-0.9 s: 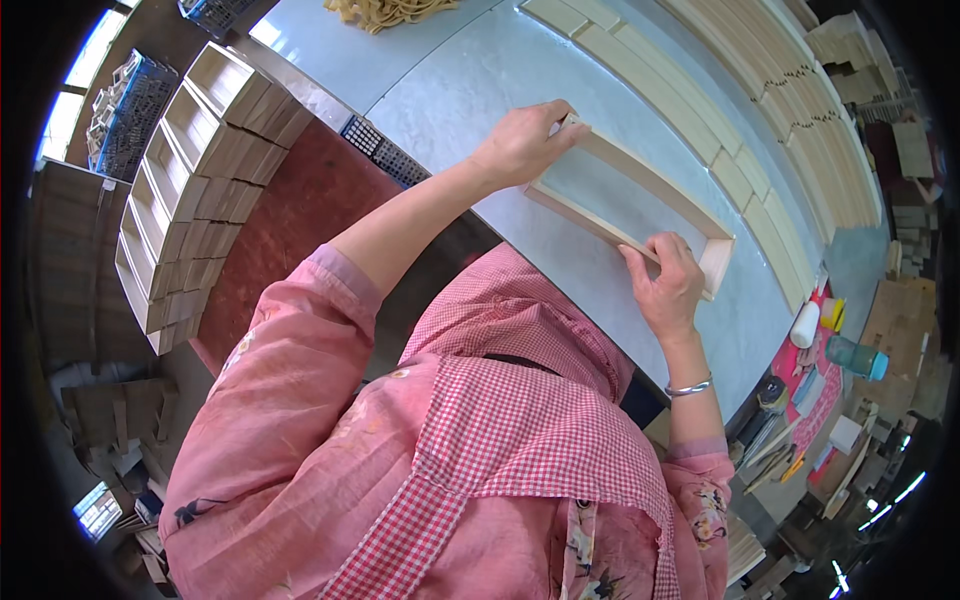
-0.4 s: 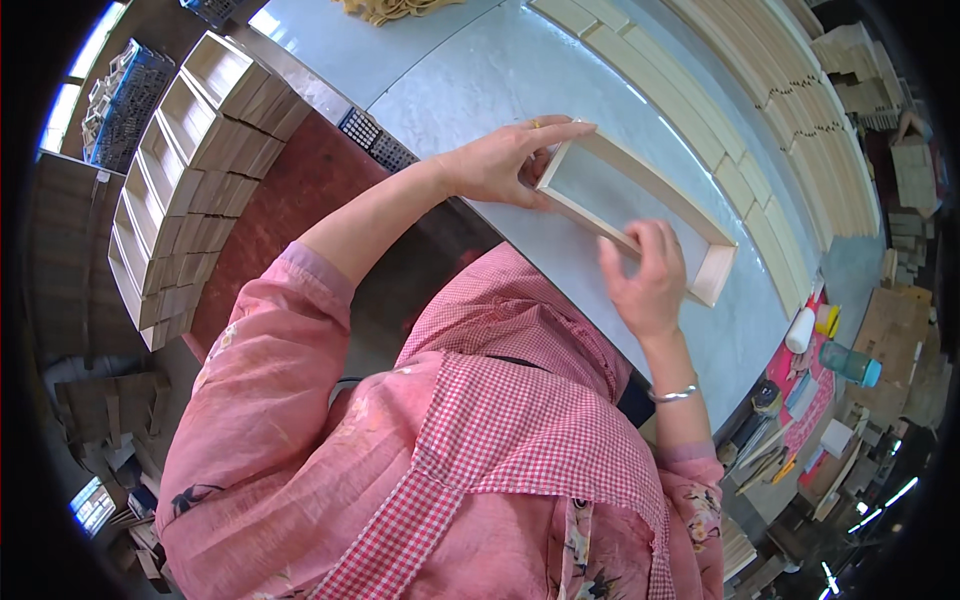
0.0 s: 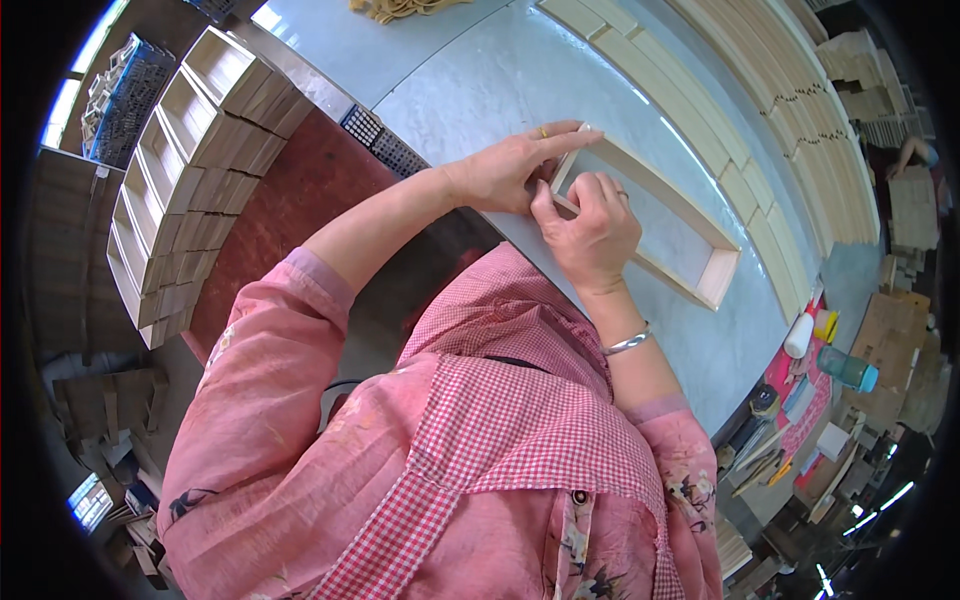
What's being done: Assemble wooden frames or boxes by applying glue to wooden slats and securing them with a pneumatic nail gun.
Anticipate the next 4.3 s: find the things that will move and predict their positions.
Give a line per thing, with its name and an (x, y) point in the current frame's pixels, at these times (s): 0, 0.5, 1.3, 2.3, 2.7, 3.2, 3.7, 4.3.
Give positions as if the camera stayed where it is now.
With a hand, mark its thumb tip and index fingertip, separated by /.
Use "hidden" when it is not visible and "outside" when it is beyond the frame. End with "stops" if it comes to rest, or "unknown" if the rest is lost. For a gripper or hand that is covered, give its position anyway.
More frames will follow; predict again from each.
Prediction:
rectangular wooden frame: (642, 219) (655, 228) (632, 220) (655, 238) (642, 236) (632, 236) (633, 233) (649, 246)
tan rubber band: hidden hidden (524, 99) (573, 171) (619, 226) hidden hidden hidden
left hand: (541, 205)/(599, 141) (545, 218)/(592, 161) (545, 225)/(597, 157) (545, 215)/(582, 137) (543, 215)/(576, 137) (523, 215)/(563, 137) (526, 207)/(572, 135) (548, 184)/(550, 184)
right hand: (547, 197)/(571, 206) (545, 177)/(540, 151) (560, 85)/(565, 87) (559, 208)/(567, 207) (587, 297)/(589, 292) (712, 324)/(737, 282) (718, 329)/(740, 313) (574, 186)/(616, 156)

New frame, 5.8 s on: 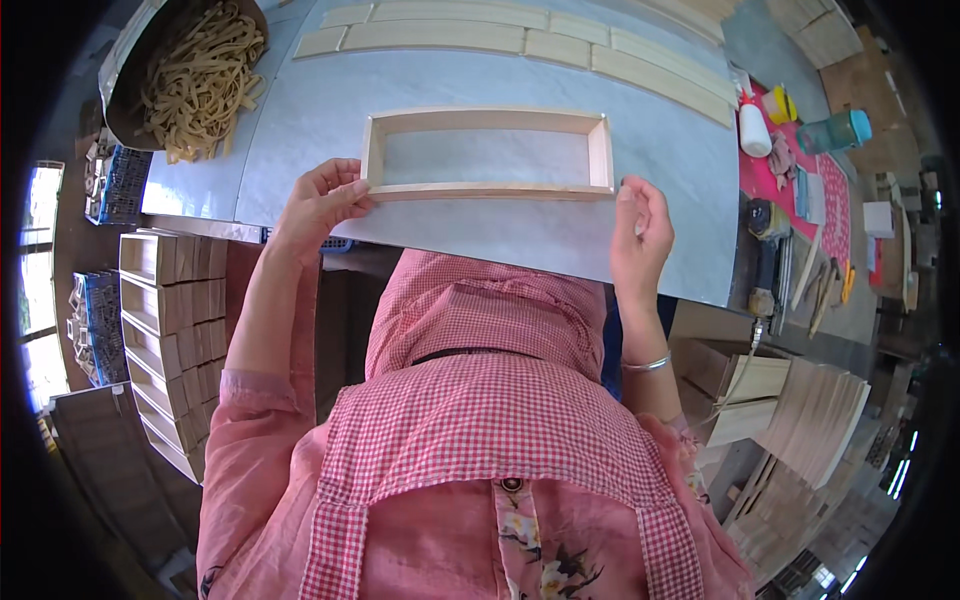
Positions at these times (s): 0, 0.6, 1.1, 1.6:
rectangular wooden frame: (487, 154) (517, 141) (533, 158) (517, 163)
left hand: (360, 176)/(367, 170) (362, 82)/(386, 125) (397, 92)/(413, 141) (376, 167)/(385, 159)
right hand: (619, 191)/(619, 179) (697, 121)/(651, 153) (700, 139)/(657, 174) (638, 194)/(621, 195)

